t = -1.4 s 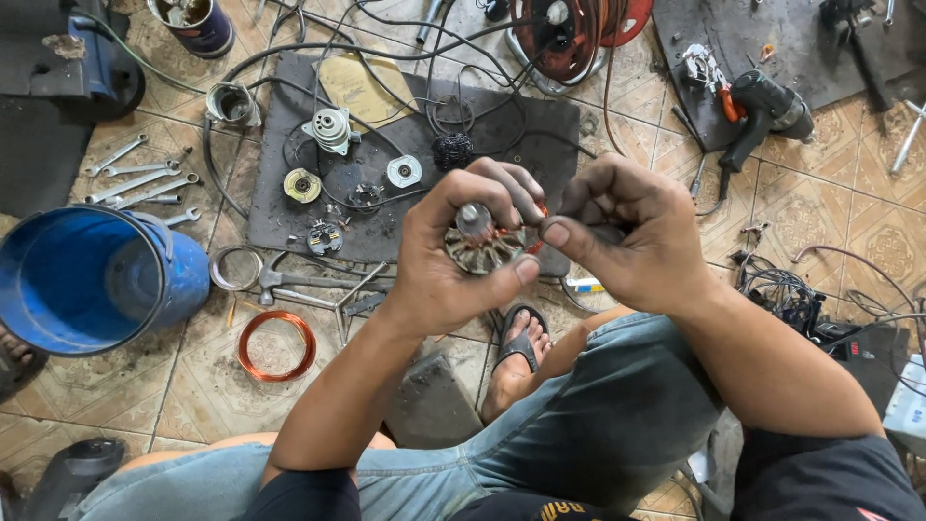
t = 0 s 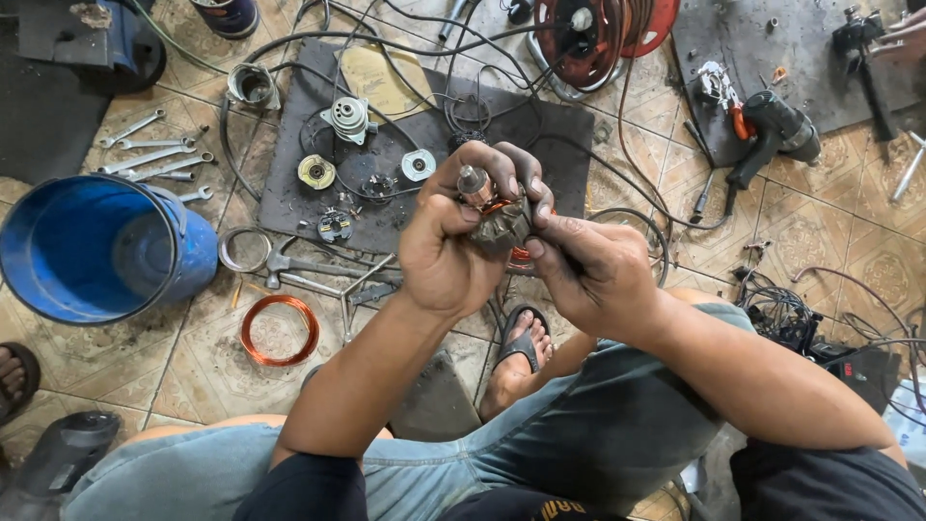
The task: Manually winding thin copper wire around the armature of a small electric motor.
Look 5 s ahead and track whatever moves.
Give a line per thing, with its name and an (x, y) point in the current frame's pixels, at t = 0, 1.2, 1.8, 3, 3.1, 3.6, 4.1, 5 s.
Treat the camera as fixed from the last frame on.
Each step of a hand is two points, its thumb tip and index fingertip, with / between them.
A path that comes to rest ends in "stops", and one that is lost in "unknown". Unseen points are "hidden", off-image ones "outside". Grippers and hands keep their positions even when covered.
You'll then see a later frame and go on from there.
small motor armature: (496, 217) (530, 160) (526, 168) (557, 202) (557, 206) (553, 226) (549, 266) (487, 181)
thin copper wire strand: (534, 232) (551, 198) (578, 204) (598, 199) (598, 203) (581, 217) (605, 243) (515, 230)
left hand: (474, 218)/(505, 188) (516, 189)/(517, 122) (523, 188)/(515, 125) (548, 233)/(566, 162) (548, 243)/(569, 171) (588, 245)/(575, 180) (587, 288)/(591, 242) (506, 167)/(492, 152)
right hand: (539, 245)/(536, 222) (567, 222)/(557, 196) (591, 210)/(611, 220) (595, 211)/(625, 203) (592, 216)/(627, 210) (576, 226)/(598, 227) (598, 264)/(652, 262) (529, 245)/(520, 222)

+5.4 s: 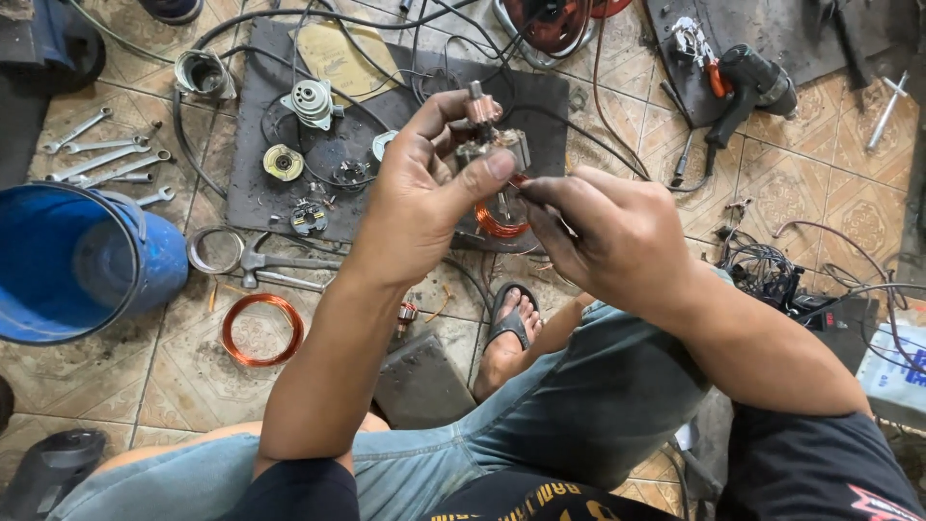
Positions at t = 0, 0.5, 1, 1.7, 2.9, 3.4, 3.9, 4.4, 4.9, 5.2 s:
small motor armature: (493, 149) (507, 162) (510, 167) (526, 185) (489, 232) (463, 151) (488, 139) (512, 161) (518, 167) (534, 184)
thin copper wire strand: (519, 187) (546, 186) (557, 180) (566, 187) (553, 206) (495, 208) (527, 183) (550, 181) (561, 173) (568, 185)
left hand: (502, 166)/(493, 108) (529, 176)/(511, 119) (532, 181)/(516, 124) (552, 250)/(542, 145) (537, 252)/(514, 205) (449, 135)/(460, 117) (487, 157)/(470, 90) (525, 175)/(505, 112) (537, 189)/(518, 117) (551, 250)/(549, 144)
right hand: (538, 206)/(532, 189) (568, 186)/(591, 196) (567, 171)/(595, 175) (568, 187)/(592, 181) (562, 215)/(595, 196) (512, 216)/(503, 191) (542, 200)/(553, 195) (563, 179)/(590, 188) (572, 161)/(593, 165) (569, 179)/(591, 177)

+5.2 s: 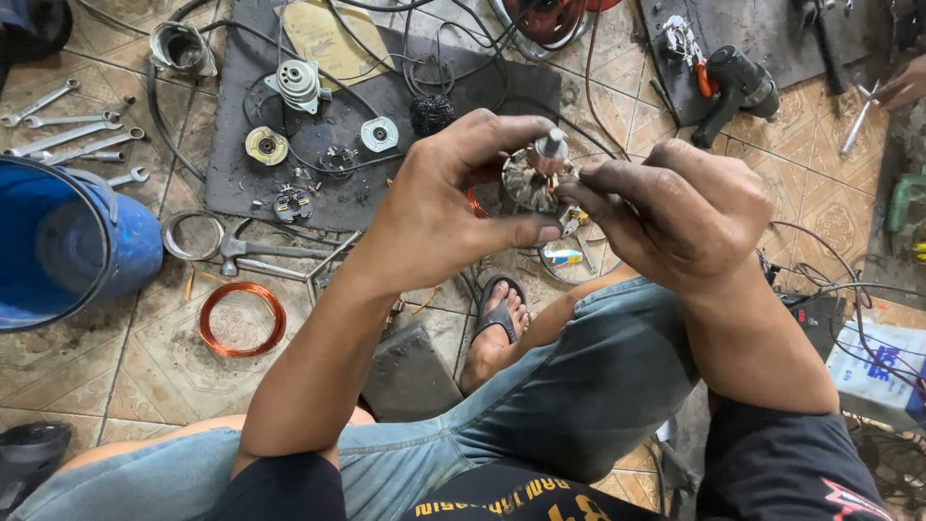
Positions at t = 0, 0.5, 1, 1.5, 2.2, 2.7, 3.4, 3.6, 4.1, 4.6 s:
small motor armature: (538, 175) (530, 209) (517, 244) (481, 223) (489, 136) (486, 140) (526, 162) (530, 170) (533, 198) (528, 198)
thin copper wire strand: (570, 178) (566, 194) (583, 212) (541, 206) (519, 184) (529, 176) (569, 168) (568, 178) (571, 191) (573, 185)
left hand: (553, 244)/(555, 135) (561, 224)/(559, 165) (568, 265)/(553, 221) (535, 245)/(506, 195) (464, 142)/(470, 76) (504, 140)/(480, 88) (548, 222)/(540, 119) (537, 222)/(557, 127) (562, 229)/(554, 160) (539, 220)/(533, 169)
right hand: (571, 171)/(594, 170) (552, 213)/(580, 203) (584, 234)/(634, 232) (556, 221)/(565, 194) (524, 201)/(516, 168) (540, 185)/(565, 200) (577, 173)/(609, 172) (564, 187)/(598, 182) (557, 201)/(613, 208) (541, 188)/(613, 181)

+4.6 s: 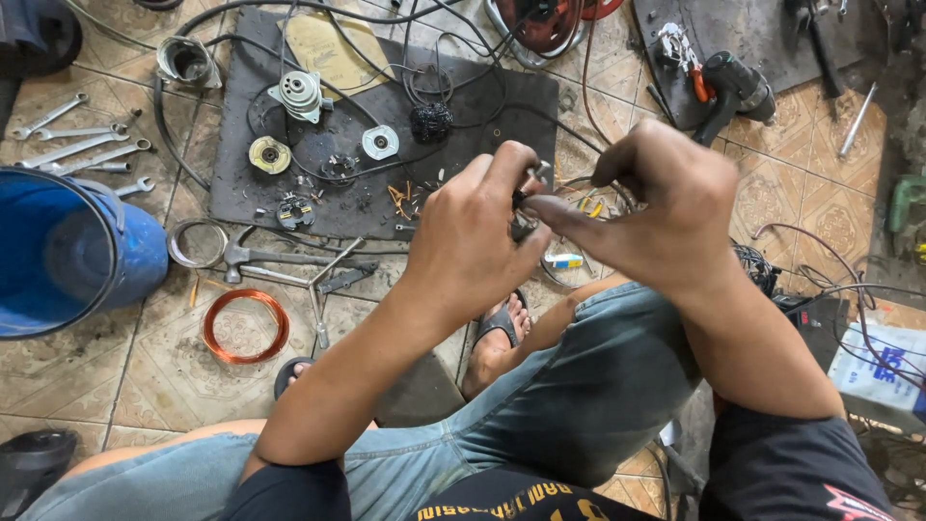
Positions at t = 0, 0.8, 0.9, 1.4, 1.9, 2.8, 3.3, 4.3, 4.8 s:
small motor armature: (527, 203) (513, 211) (511, 219) (474, 205) (446, 147) (494, 161) (514, 170) (520, 223) (500, 240)
thin copper wire strand: (572, 190) (570, 189) (569, 191) (533, 199) (480, 199) (544, 178) (571, 179) (571, 207) (563, 205)
left hand: (538, 224)/(531, 174) (564, 224)/(531, 163) (563, 231)/(534, 180) (523, 221)/(480, 167) (449, 124)/(441, 120) (525, 163)/(488, 111) (548, 230)/(518, 123) (559, 242)/(557, 198) (548, 270)/(532, 226)
right hand: (540, 192)/(610, 186) (569, 200)/(633, 207) (570, 203)/(632, 208) (548, 210)/(558, 183) (494, 213)/(481, 190) (557, 180)/(601, 199) (569, 184)/(619, 194) (568, 222)/(623, 220) (563, 217)/(603, 218)

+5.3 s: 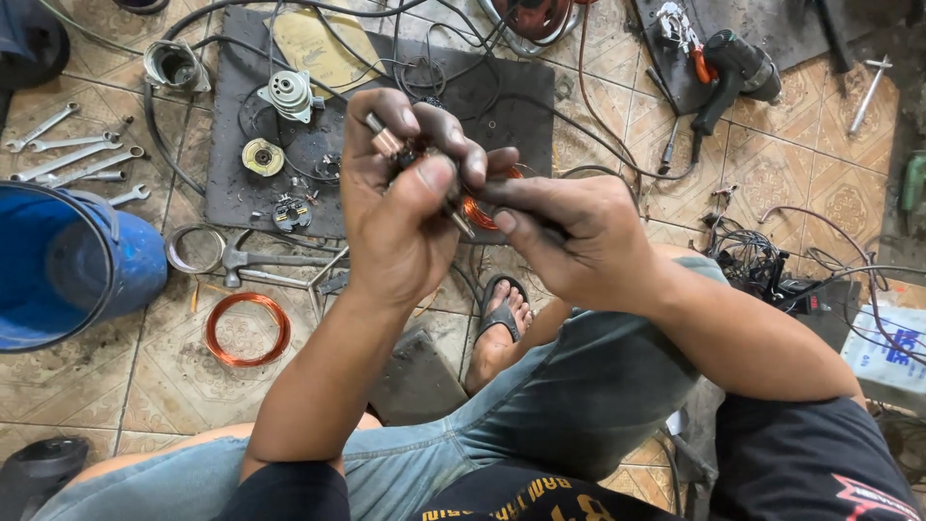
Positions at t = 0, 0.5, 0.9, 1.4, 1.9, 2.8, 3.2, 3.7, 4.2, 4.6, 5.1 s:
small motor armature: (422, 174) (467, 141) (475, 148) (492, 166) (502, 181) (506, 217) (484, 235) (430, 161) (473, 149) (472, 158) (493, 186)
thin copper wire strand: (485, 203) (509, 187) (526, 177) (550, 170) (556, 176) (564, 200) (550, 198) (476, 200) (507, 193) (510, 195) (540, 182)
left hand: (446, 170)/(405, 126) (447, 161)/(456, 91) (497, 152)/(477, 95) (518, 173)/(507, 112) (533, 240)/(533, 127) (552, 241)/(540, 187) (532, 255)/(511, 214) (453, 151)/(414, 111) (451, 127)/(470, 90) (499, 139)/(466, 104) (521, 158)/(514, 176)
right hand: (506, 222)/(487, 197) (522, 208)/(506, 183) (540, 187)/(558, 203) (550, 175)/(606, 186) (545, 188)/(596, 186) (553, 203)/(615, 206) (553, 206)/(614, 213) (493, 214)/(478, 192) (521, 212)/(507, 186) (518, 208)/(524, 203) (538, 183)/(572, 186)

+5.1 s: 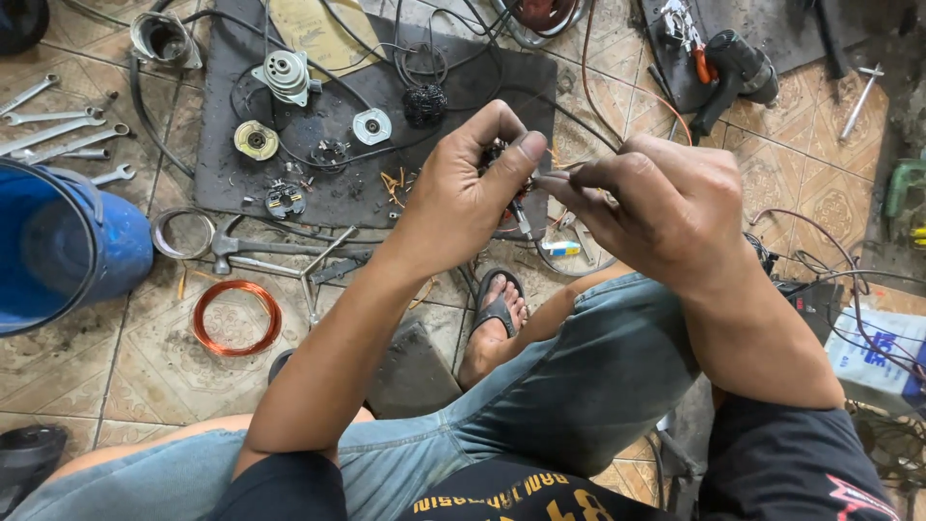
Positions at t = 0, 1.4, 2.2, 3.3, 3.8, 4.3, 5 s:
small motor armature: (506, 177) (527, 182) (515, 192) (453, 139) (498, 131) (495, 139) (523, 177)
thin copper wire strand: (554, 174) (542, 171) (549, 174) (500, 184) (537, 176) (564, 158) (565, 163)
left hand: (537, 148)/(528, 167) (543, 219)/(542, 151) (554, 204)/(539, 165) (440, 87)/(437, 92) (497, 127)/(488, 69) (508, 122)/(499, 75) (535, 225)/(558, 103)
right hand: (551, 175)/(587, 179) (545, 182)/(554, 161) (550, 183)/(596, 181) (516, 203)/(491, 176) (555, 182)/(542, 176) (575, 176)/(588, 185) (565, 173)/(604, 176)

